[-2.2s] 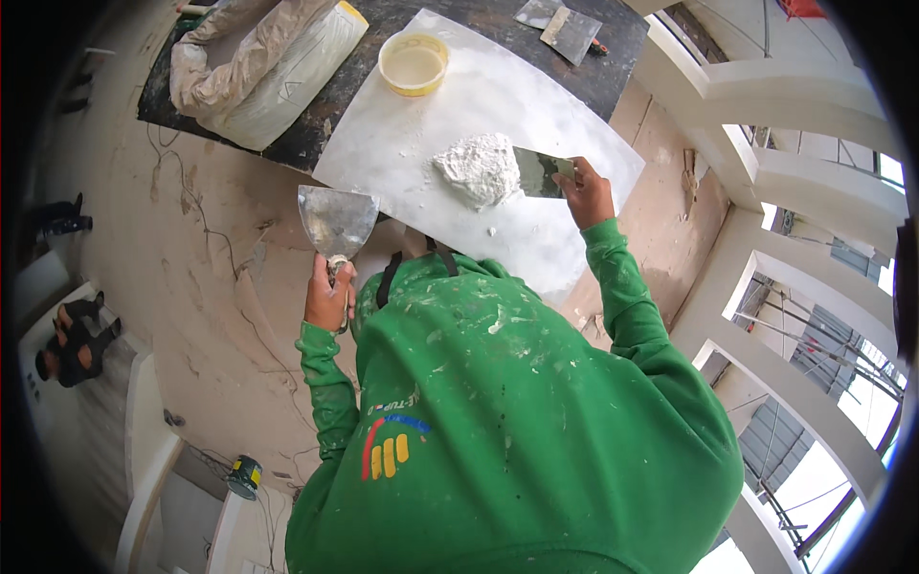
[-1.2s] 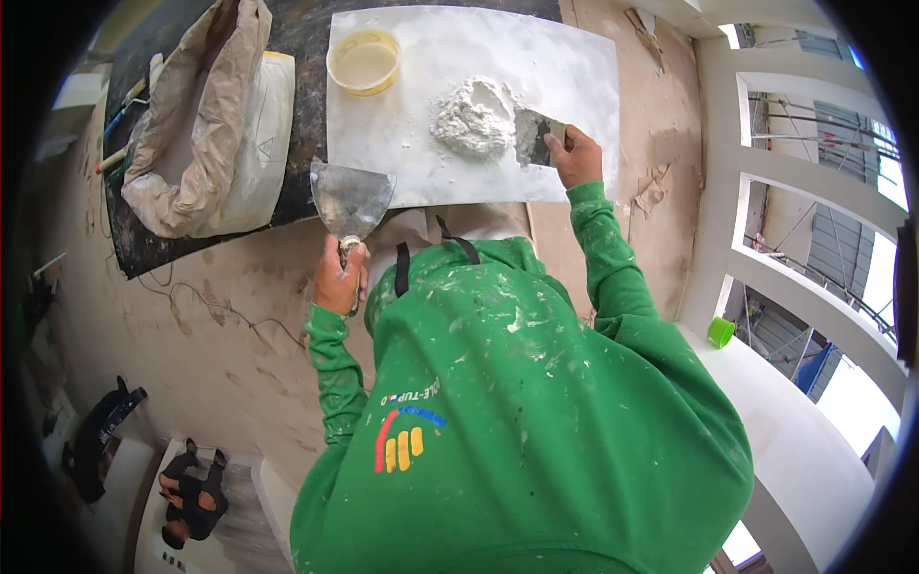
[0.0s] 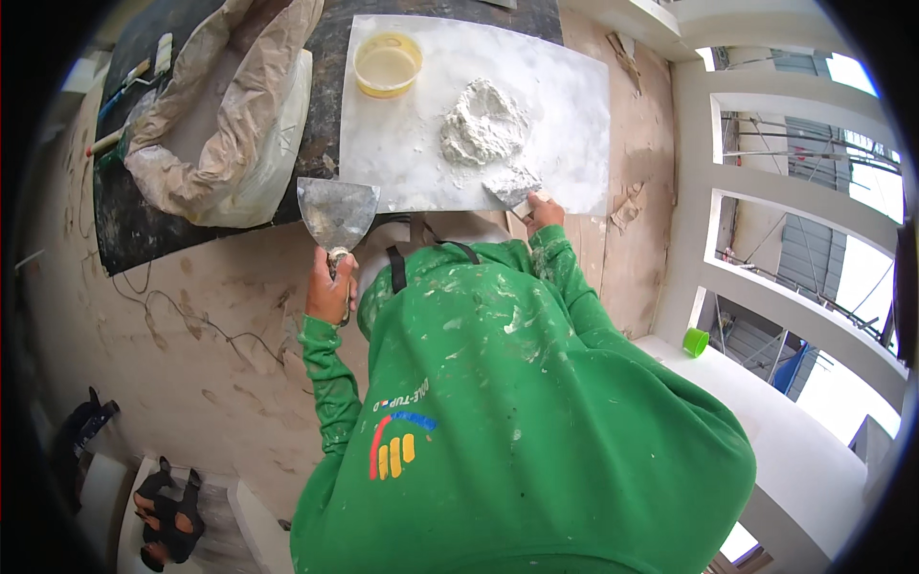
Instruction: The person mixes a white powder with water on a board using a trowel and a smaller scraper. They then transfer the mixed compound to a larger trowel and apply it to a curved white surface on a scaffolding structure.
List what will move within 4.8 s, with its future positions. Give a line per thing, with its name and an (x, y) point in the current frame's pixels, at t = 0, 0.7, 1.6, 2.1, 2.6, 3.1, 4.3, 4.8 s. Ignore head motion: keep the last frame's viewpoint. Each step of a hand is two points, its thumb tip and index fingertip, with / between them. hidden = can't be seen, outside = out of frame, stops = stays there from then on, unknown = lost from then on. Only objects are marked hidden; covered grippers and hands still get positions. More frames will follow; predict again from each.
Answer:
wide metal putty knife with handle: (337, 218) (369, 200) (370, 194) (390, 178) (396, 178) (456, 165) (635, 179) (554, 171)
small rectangular metal scraper: (514, 189) (501, 114) (500, 100) (495, 146) (501, 121) (539, 126) hidden (584, 153)
left hand: (351, 255)/(347, 254) (376, 242)/(370, 239) (381, 238)/(373, 237) (397, 225)/(388, 227) (400, 227)/(392, 227) (449, 213)/(448, 201) (616, 211)/(617, 174) (570, 208)/(553, 200)
right hand: (530, 184)/(531, 181) (516, 119)/(499, 108) (524, 116)/(507, 99) (519, 139)/(500, 125) (520, 133)/(506, 119) (562, 137)/(553, 118) (644, 170)/(640, 159) (584, 177)/(577, 166)

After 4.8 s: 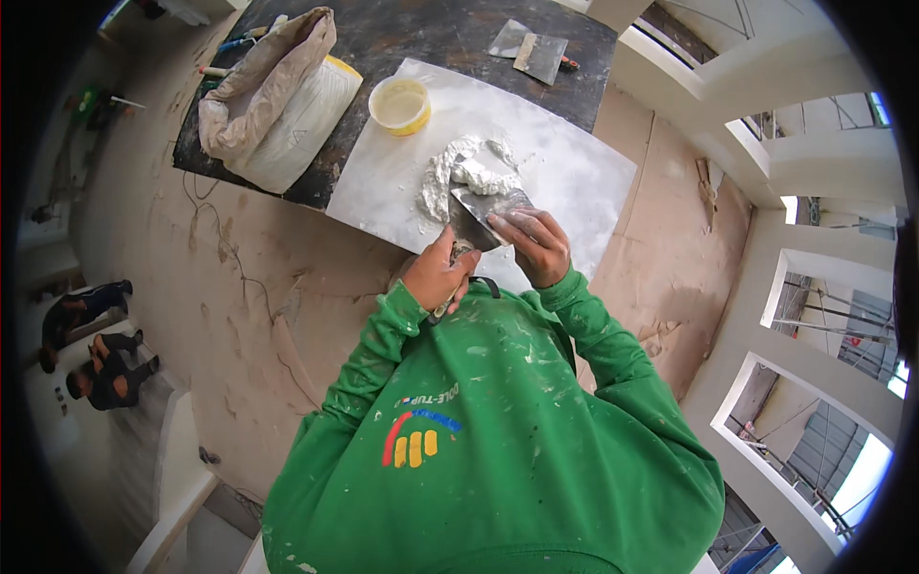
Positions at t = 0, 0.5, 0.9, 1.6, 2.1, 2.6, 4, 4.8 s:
wide metal putty knife with handle: (478, 221) (470, 232) (409, 215) (349, 241) (342, 257) (364, 287) (297, 229) (287, 219)
small rectangular metal scraper: (510, 210) (499, 167) (577, 203) (459, 152) (499, 134) (460, 206) (514, 202) (493, 193)
left hand: (478, 259)/(472, 250) (439, 262)/(447, 255) (386, 255)/(401, 233) (343, 278)/(347, 267) (341, 292)/(344, 284) (369, 321)/(369, 315) (279, 259)/(289, 250) (268, 246)/(277, 239)
right hand: (508, 236)/(491, 217) (511, 154)/(499, 146) (586, 194)/(586, 194) (474, 160)/(465, 159) (498, 123)/(502, 118) (471, 222)/(457, 223) (518, 208)/(526, 205) (495, 207)/(500, 189)

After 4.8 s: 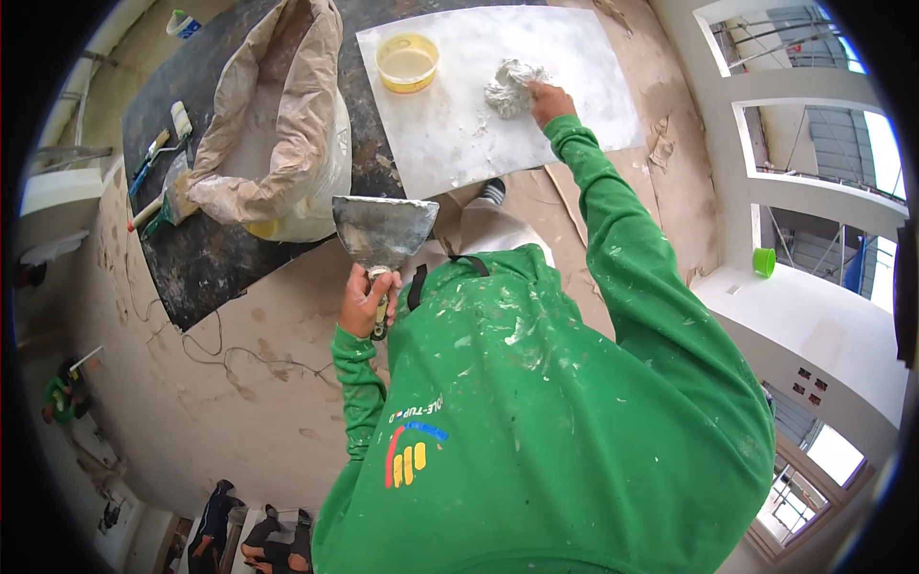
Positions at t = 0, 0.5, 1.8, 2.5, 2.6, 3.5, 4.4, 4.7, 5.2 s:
wide metal putty knife with handle: (382, 234) (375, 236) (382, 225) (391, 215) (395, 214) (402, 196) (392, 228) (432, 197) (565, 122)
small rectangular metal scraper: (527, 88) (545, 171) (536, 67) (525, 80) (536, 68) (529, 73) (541, 106) (530, 127) (642, 84)
left hand: (387, 274)/(385, 263) (383, 273)/(380, 264) (387, 266)/(386, 258) (400, 256)/(397, 245) (401, 256)/(399, 244) (406, 240)/(404, 231) (404, 264)/(401, 261) (435, 239)/(434, 229) (527, 152)/(548, 135)
right hand: (540, 96)/(529, 81) (556, 157)/(555, 154) (548, 66)/(536, 56) (535, 92)/(523, 82) (549, 72)/(536, 59) (540, 85)/(528, 72) (557, 100)/(549, 93) (536, 122)/(532, 118) (662, 119)/(651, 77)

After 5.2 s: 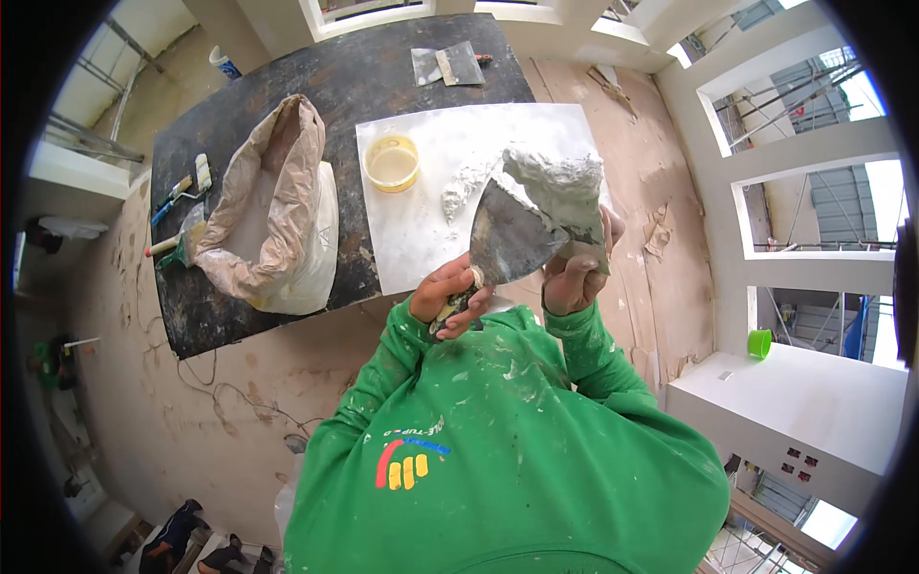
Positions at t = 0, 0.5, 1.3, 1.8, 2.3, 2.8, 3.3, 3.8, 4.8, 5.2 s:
wide metal putty knife with handle: (505, 241) (494, 173) (503, 228) (509, 190) (432, 182) (403, 217) (428, 255) (441, 293) (469, 392) (457, 406)
small rectangular metal scraper: (567, 208) (588, 192) (516, 165) (587, 130) (552, 195) (505, 201) (513, 182) (507, 261) (552, 194) (515, 165)
left hand: (465, 271)/(491, 252) (500, 209)/(490, 203) (497, 259)/(493, 253) (486, 233)/(498, 206) (443, 248)/(439, 237) (404, 285)/(390, 239) (454, 301)/(406, 277) (476, 330)/(426, 320) (463, 435)/(457, 383) (475, 440)/(456, 400)
right hand: (584, 243)/(580, 198) (593, 210)/(583, 189) (524, 143)/(506, 144) (608, 159)/(600, 146) (564, 230)/(554, 216) (526, 202)/(514, 191) (525, 195)/(514, 182) (517, 268)/(514, 265) (572, 202)/(549, 191) (527, 169)/(514, 168)

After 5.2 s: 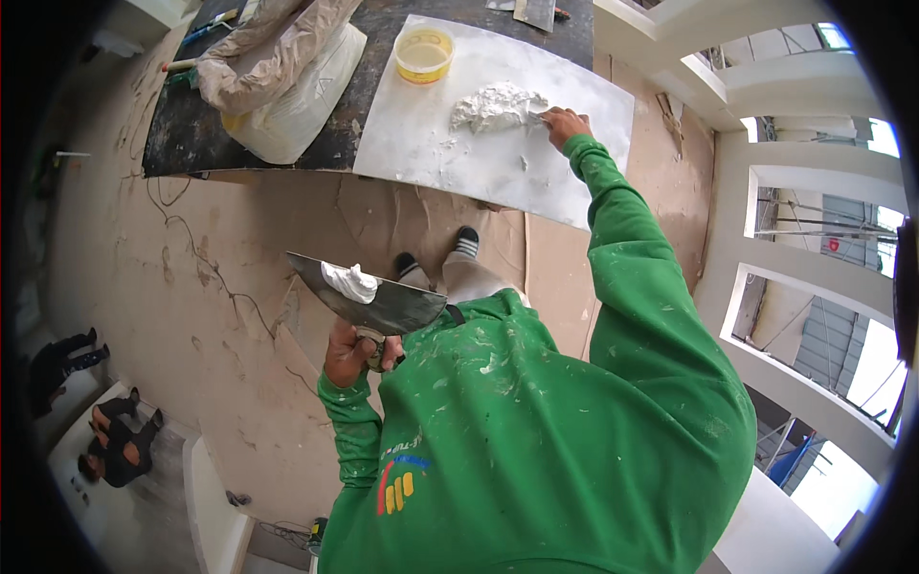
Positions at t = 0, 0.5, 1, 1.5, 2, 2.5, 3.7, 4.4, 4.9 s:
wide metal putty knife with handle: (366, 301) (451, 229) (508, 233) (394, 256) (425, 258) (444, 231) (573, 294) (746, 261) (765, 296)
small rectangular metal scraper: (543, 116) (528, 181) (512, 185) (478, 194) (486, 218) (485, 224) (615, 280) (761, 342) (771, 322)
left hand: (367, 348)/(368, 295) (430, 274)/(441, 229) (453, 273)/(489, 233) (353, 317)/(371, 252) (377, 311)/(412, 252) (389, 278)/(430, 222) (523, 308)/(548, 287) (730, 276)/(726, 291) (768, 292)/(764, 288)
right hand: (553, 125)/(541, 119) (544, 191)/(534, 179) (573, 236)/(556, 204) (495, 204)/(488, 171) (462, 175)/(444, 186) (491, 287)/(496, 189) (654, 228)/(612, 232) (745, 353)/(764, 356) (774, 334)/(773, 326)

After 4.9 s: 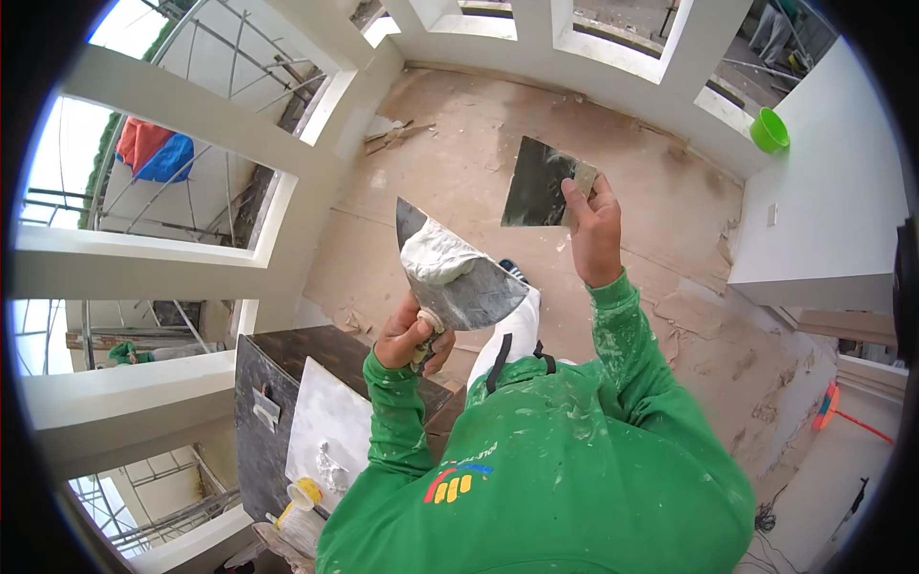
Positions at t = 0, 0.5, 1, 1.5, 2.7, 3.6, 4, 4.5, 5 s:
wide metal putty knife with handle: (452, 280) (468, 62) outside outside outside outside outside outside outside
small rectangular metal scraper: (546, 185) (537, 56) outside outside outside outside outside outside outside
left hand: (422, 318)/(441, 278) (436, 88)/(462, 66) outside outside outside outside outside outside outside
right hand: (573, 173)/(562, 163) (542, 29)/(535, 43) outside outside outside outside outside outside outside

